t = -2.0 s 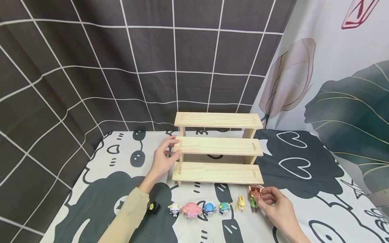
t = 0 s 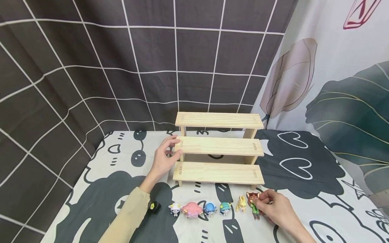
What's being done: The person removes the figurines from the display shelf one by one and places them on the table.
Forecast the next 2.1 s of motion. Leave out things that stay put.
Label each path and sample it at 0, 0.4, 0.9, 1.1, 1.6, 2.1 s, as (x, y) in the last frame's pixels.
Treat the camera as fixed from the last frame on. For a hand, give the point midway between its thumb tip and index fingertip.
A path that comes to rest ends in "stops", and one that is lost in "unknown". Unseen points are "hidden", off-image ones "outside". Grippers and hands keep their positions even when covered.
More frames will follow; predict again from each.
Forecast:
right hand: (261, 203) (261, 203) (261, 203) (261, 202) (271, 194) unknown

